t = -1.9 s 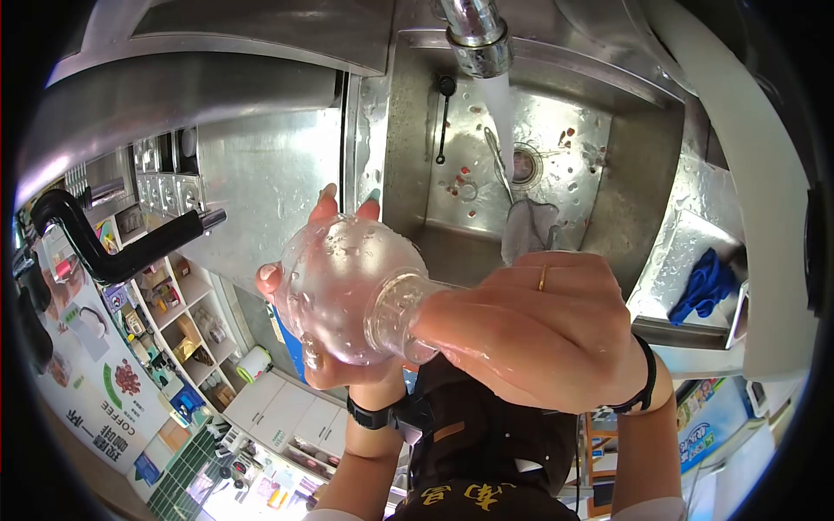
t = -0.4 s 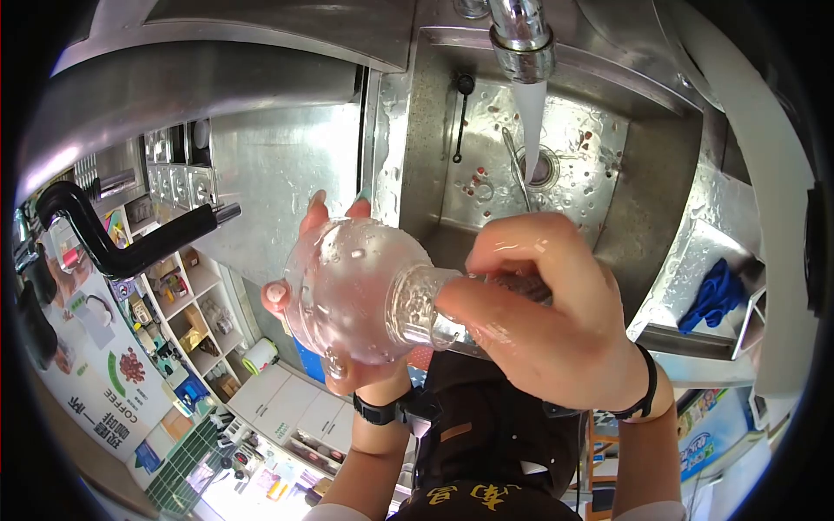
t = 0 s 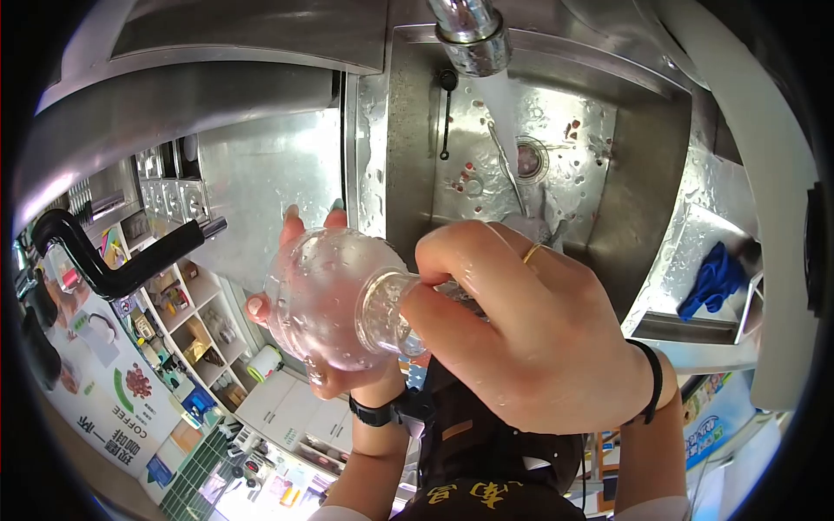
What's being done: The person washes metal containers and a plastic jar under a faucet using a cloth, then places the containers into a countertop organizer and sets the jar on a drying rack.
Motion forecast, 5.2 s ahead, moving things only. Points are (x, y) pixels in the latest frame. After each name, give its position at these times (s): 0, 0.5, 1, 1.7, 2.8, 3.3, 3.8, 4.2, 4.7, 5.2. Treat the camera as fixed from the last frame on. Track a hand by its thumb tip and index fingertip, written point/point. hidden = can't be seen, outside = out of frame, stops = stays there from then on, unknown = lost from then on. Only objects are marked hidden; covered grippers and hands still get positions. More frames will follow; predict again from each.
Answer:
clear plastic domed shaker lid: (343, 298) (346, 291) (337, 283) (334, 272) (343, 281) (353, 286) (347, 292) (404, 304) (546, 315) (574, 301)
gray mesh dishcloth: (528, 229) (529, 217) (488, 177) (456, 185) (529, 199) (544, 199) (539, 204) (490, 188) (494, 199) hidden
left hand: (302, 383)/(258, 296) (325, 387)/(251, 277) (294, 377)/(238, 267) (292, 370)/(236, 263) (321, 383)/(244, 275) (337, 386)/(262, 292) (344, 392)/(249, 302) (425, 418)/(338, 298) (480, 314)/(499, 292) (494, 288)/(461, 250)
right hand: (458, 329)/(449, 303) (452, 331)/(441, 291) (474, 256)/(466, 226) (443, 276)/(423, 253) (449, 299)/(433, 277) (460, 301)/(442, 286) (457, 320)/(446, 281) (480, 272)/(482, 256) (556, 243)/(560, 244) (534, 265)/(549, 238)

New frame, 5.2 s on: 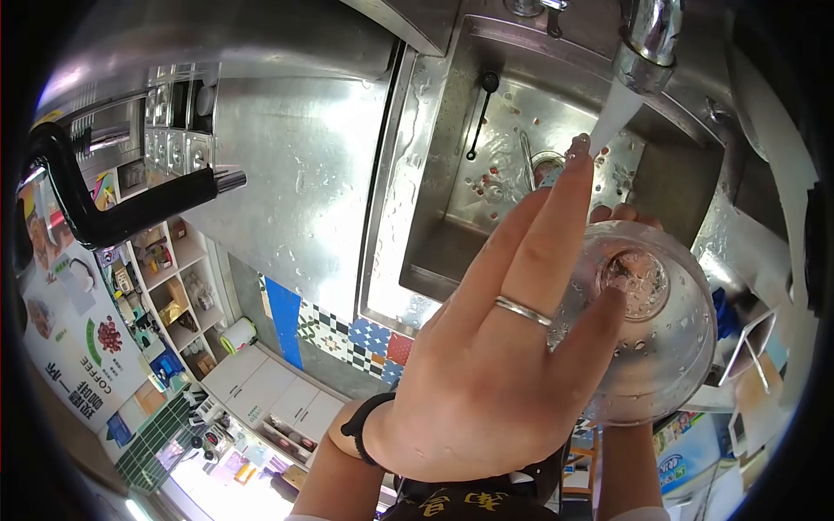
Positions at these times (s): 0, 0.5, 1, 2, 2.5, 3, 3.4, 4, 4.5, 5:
clear plastic domed shaker lid: (625, 322) (618, 312) (613, 306) (609, 299) (612, 283) (610, 277) (611, 286) (629, 277) (566, 284) (548, 279)
gray mesh dishcloth: hidden hidden hidden hidden hidden (512, 190) (522, 194) (530, 203) (536, 194) (542, 186)
left hand: (597, 301)/(575, 256) (573, 283)/(570, 241) (564, 282)/(586, 257) (552, 283)/(564, 247) (550, 265)/(544, 240) (560, 256)/(548, 237) (563, 254)/(549, 226) (511, 251)/(504, 189) (492, 316)/(534, 218) (520, 239)/(545, 220)
right hand: (595, 282)/(608, 258) (591, 264)/(605, 250) (606, 248)/(616, 236) (590, 243)/(608, 222) (590, 235)/(613, 215) (595, 230)/(613, 212) (580, 244)/(604, 221) (579, 237)/(598, 222) (577, 243)/(585, 230) (589, 254)/(571, 223)

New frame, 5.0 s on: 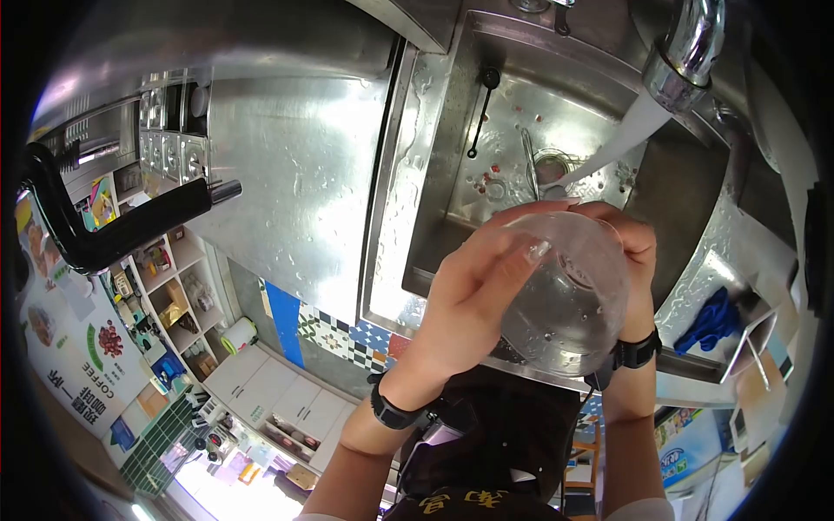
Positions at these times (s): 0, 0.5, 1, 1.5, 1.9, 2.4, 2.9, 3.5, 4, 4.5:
clear plastic domed shaker lid: (560, 292) (573, 269) (568, 254) (551, 271) (541, 269) (568, 270) (601, 276) (555, 259) (583, 275) (578, 281)
gray mesh dishcloth: (554, 194) (550, 176) hidden hidden hidden (514, 192) (526, 206) hidden hidden hidden
left hand: (534, 252)/(558, 231) (542, 248)/(549, 201) (554, 268)/(531, 190) (571, 346)/(467, 199) (580, 361)/(425, 210) (589, 337)/(461, 242) (609, 366)/(486, 241) (600, 385)/(425, 215) (616, 356)/(482, 225) (606, 379)/(452, 229)
right hand: (602, 264)/(584, 232) (643, 294)/(576, 211) (604, 247)/(585, 181) (634, 283)/(633, 262) (551, 306)/(543, 264) (539, 320)/(554, 266) (562, 294)/(578, 252) (548, 290)/(551, 250) (554, 331)/(563, 274) (549, 303)/(560, 268)

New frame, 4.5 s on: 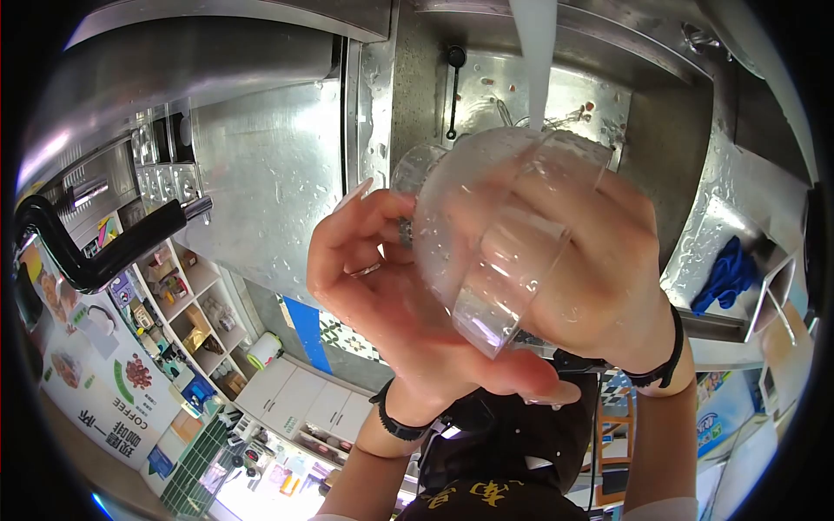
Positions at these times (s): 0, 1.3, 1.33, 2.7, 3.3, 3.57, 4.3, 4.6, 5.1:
clear plastic domed shaker lid: (502, 232) (486, 214) (483, 206) (545, 184) (567, 113) (534, 88) (365, 189) (365, 215) (354, 212)
gray mesh dishcloth: hidden hidden hidden (484, 245) (509, 193) (526, 163) (530, 149) (445, 265) (507, 213)
left hand: (549, 350)/(342, 196) (526, 295)/(378, 182) (526, 290)/(375, 179) (466, 239)/(455, 201) (471, 109)/(532, 126) (474, 67)/(527, 88) (333, 258)/(333, 205) (289, 304)/(326, 208) (263, 272)/(316, 195)
right hand: (491, 265)/(481, 221) (496, 247)/(490, 213) (500, 247)/(492, 208) (622, 214)/(579, 136) (633, 118)/(590, 78) (603, 88)/(571, 63) (521, 151)/(544, 135) (453, 298)/(445, 272) (490, 257)/(518, 222)

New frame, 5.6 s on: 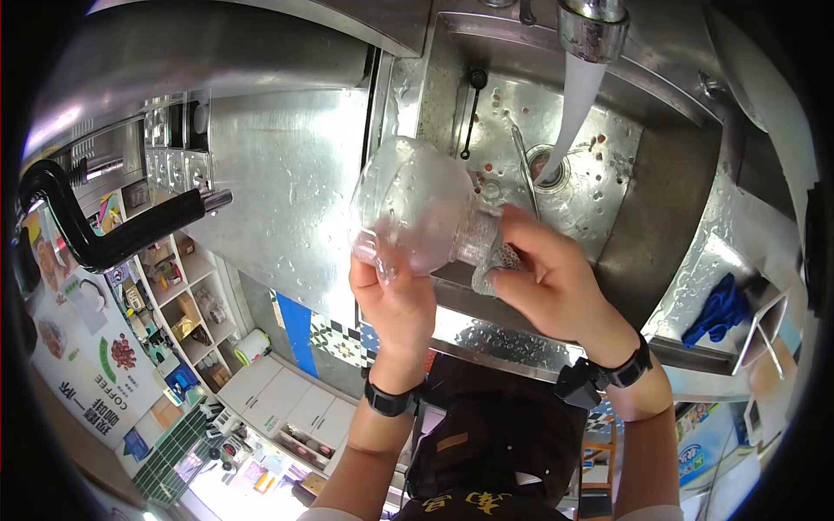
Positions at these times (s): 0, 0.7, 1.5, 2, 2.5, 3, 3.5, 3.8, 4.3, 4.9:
clear plastic domed shaker lid: (422, 208) (451, 186) (461, 194) (446, 190) (450, 232) (397, 268) (347, 309) (369, 303) (382, 285) (415, 228)
gray mesh dishcloth: (495, 264) (516, 219) (518, 233) (514, 219) (487, 264) (545, 68) (540, 54) (517, 10) (567, 173) (524, 294)
chrome faucet handle: (526, 12) (526, 12) (526, 12) (526, 12) (526, 12) (526, 12) (526, 12) outside outside outside
left hand: (390, 254)/(383, 209) (425, 213)/(435, 200) (435, 217)/(429, 172) (433, 233)/(458, 201) (406, 223)/(438, 178) (293, 245)/(399, 179) (273, 305)/(318, 223) (285, 304)/(341, 219) (298, 301)/(353, 257) (340, 247)/(382, 152)
right hand: (495, 274)/(477, 245) (531, 225)/(511, 209) (528, 241)/(508, 220) (528, 225)/(504, 196) (529, 279)/(503, 269) (555, 78)/(541, 57) (543, 49)/(537, 28) (557, 3)/outside (571, 164)/(594, 144) (526, 324)/(512, 287)

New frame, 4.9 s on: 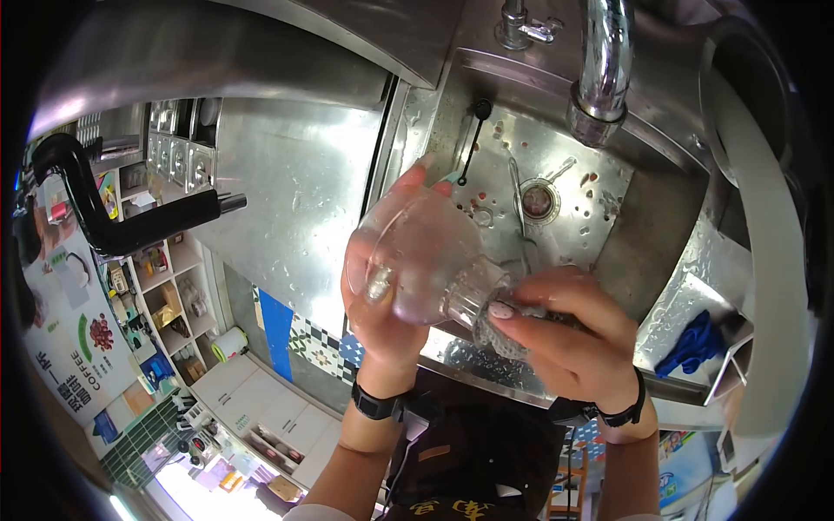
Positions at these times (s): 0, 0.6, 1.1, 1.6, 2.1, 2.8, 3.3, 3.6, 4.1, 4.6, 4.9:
clear plastic domed shaker lid: (427, 258) (456, 246) (463, 239) (461, 253) (462, 265) (451, 288) (455, 308) (455, 297) (543, 179) (503, 243) (496, 284)
gray mesh dishcloth: (511, 319) (528, 295) (522, 297) (513, 270) (499, 304) (550, 238) (541, 97) (550, 96) (588, 145) (553, 87) (558, 247)
left hand: (366, 268)/(403, 188) (427, 235)/(435, 236) (471, 240)/(457, 245) (435, 235)/(451, 220) (434, 237)/(453, 227) (374, 279)/(435, 215) (366, 282)/(476, 229) (363, 280)/(464, 217) (494, 150)/(530, 129) (534, 278)/(491, 215) (529, 328)/(498, 274)
right hand: (510, 344)/(502, 313) (531, 301)/(534, 263) (533, 268)/(521, 250) (529, 290)/(516, 268) (515, 319)/(505, 288) (560, 199)/(557, 180) (545, 60)/(554, 30) (548, 72)/(551, 32) (562, 114)/(549, 78) (586, 69)/(569, 53) (550, 273)/(561, 229)

